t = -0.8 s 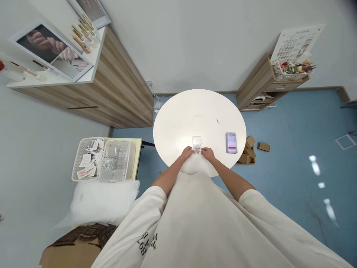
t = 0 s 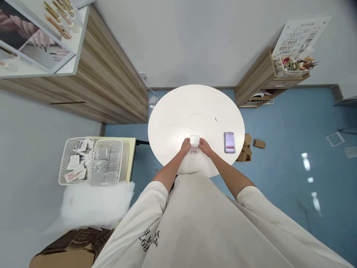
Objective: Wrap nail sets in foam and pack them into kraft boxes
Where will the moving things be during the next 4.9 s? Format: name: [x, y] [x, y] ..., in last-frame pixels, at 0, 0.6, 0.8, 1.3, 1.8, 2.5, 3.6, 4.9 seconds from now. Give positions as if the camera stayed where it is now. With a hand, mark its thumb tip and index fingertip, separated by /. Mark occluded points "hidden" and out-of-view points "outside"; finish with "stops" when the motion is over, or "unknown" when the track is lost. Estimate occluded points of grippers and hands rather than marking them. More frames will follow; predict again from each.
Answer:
clear plastic nail case: [195, 144] [194, 145] [194, 147] [194, 148] [194, 148] [194, 148] [168, 142] [170, 143]
left hand: [192, 144]/[191, 139] [191, 144]/[191, 139] [189, 147]/[191, 142] [188, 153]/[191, 147] [189, 163]/[193, 153] [188, 164]/[193, 153] [161, 160]/[167, 149] [149, 208]/[149, 195]
right hand: [198, 146]/[199, 138] [198, 146]/[199, 136] [198, 149]/[199, 138] [200, 154]/[198, 145] [201, 161]/[196, 152] [201, 163]/[197, 152] [173, 159]/[172, 147] [167, 197]/[163, 187]

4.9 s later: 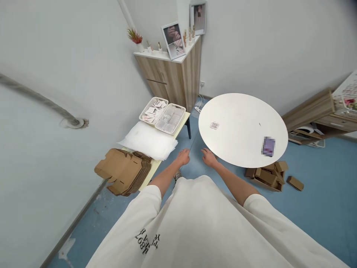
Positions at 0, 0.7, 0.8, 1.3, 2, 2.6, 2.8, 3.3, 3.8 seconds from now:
left hand: [188, 157]/[190, 150] [156, 149]/[158, 145] [155, 149]/[156, 145] [153, 147]/[155, 141] [155, 151]/[159, 148] [156, 149]/[160, 146] [158, 149]/[161, 145] [163, 148]/[163, 145] [158, 144]/[160, 145]
right hand: [203, 157]/[201, 150] [171, 153]/[170, 148] [169, 152]/[168, 147] [164, 150]/[163, 146] [161, 146]/[161, 142] [160, 141]/[160, 140] [164, 139]/[163, 138] [167, 143]/[165, 141] [163, 145]/[162, 143]

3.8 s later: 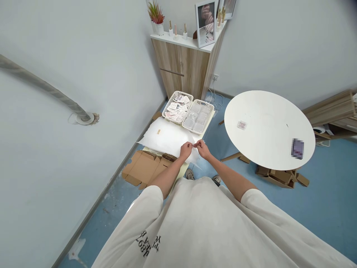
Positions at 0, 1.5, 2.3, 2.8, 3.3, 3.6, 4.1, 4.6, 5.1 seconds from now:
pink press-on nail set: [242, 125] [242, 125] [242, 125] [242, 125] [242, 125] [242, 125] [242, 125] [247, 126] [254, 128]
clear plastic nail case: [242, 125] [242, 125] [242, 125] [242, 125] [242, 125] [242, 125] [242, 125] [244, 124] [253, 127]
white foam sheet: [173, 139] [190, 137] [236, 143] [239, 140] [241, 138] [250, 136] [248, 142] stops
left hand: [191, 145]/[193, 146] [202, 141]/[202, 140] [249, 144]/[246, 137] [256, 149]/[253, 145] unknown
right hand: [198, 147]/[196, 144] [217, 136]/[213, 136] [269, 142]/[269, 138] [269, 149]/[264, 145] [272, 150]/[268, 144] [271, 147]/[268, 144] [264, 145]/[261, 141] [266, 145]/[263, 142] [269, 148]/[264, 144]

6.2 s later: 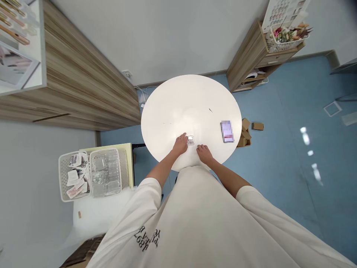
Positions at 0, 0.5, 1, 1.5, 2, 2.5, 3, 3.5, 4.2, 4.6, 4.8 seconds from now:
left hand: [186, 145]/[188, 140] [187, 149]/[187, 146] [186, 148]/[191, 144] [186, 145]/[191, 139] [188, 154]/[189, 148] [184, 142]/[185, 140] [185, 146]/[188, 137] [187, 148]/[188, 139] [186, 154]/[192, 144] [184, 152]/[189, 142] [183, 150]/[187, 143]
right hand: [201, 153]/[197, 152] [198, 147]/[197, 146] [198, 140]/[198, 142] [199, 141]/[197, 136] [195, 151]/[191, 151] [190, 140]/[188, 139] [192, 137]/[191, 134] [201, 143]/[204, 140] [199, 145]/[201, 143] [192, 146]/[191, 141] [191, 146]/[189, 141]

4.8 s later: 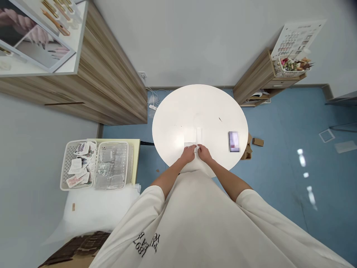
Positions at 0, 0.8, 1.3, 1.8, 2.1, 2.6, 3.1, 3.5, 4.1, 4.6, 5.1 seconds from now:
white foam sheet: [194, 140] [193, 140] [197, 139] [197, 138] [197, 139] [196, 140] [196, 145] [194, 144] [194, 145] [170, 140] [167, 139]
left hand: [191, 153]/[196, 147] [188, 149]/[185, 146] [195, 148]/[195, 148] [195, 150]/[197, 149] [192, 152]/[197, 147] [194, 153]/[197, 147] [196, 153]/[195, 150] [192, 156]/[192, 147] [191, 158]/[195, 148] [168, 153]/[171, 142] [167, 151]/[169, 142]
right hand: [200, 150]/[198, 145] [198, 150]/[197, 146] [198, 150]/[197, 145] [202, 154]/[198, 148] [202, 154]/[197, 148] [202, 156]/[197, 149] [199, 153]/[197, 151] [197, 145]/[196, 142] [198, 151]/[196, 145] [177, 149]/[173, 140] [180, 151]/[180, 143]

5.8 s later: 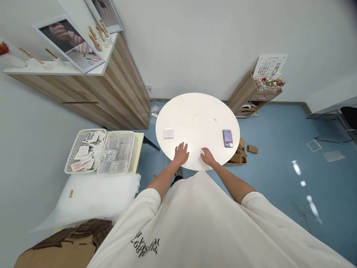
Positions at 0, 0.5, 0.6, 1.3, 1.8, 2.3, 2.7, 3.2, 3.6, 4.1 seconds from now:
flat kraft box blank: [59, 257] [59, 257] [59, 257] [59, 257] [59, 257] [62, 261] outside [67, 234] [148, 166] [199, 154]
left hand: [188, 153]/[188, 144] [194, 175]/[191, 166] [191, 177]/[189, 168] [142, 221]/[137, 211] outside outside outside outside [146, 204]/[142, 188] [197, 170]/[201, 162]
right hand: [202, 154]/[202, 149] [204, 168]/[201, 162] [202, 170]/[199, 163] [151, 203]/[146, 196] [100, 256]/[88, 257] [88, 267]/outside outside [58, 264]/outside [156, 178]/[146, 172] [210, 166]/[204, 158]

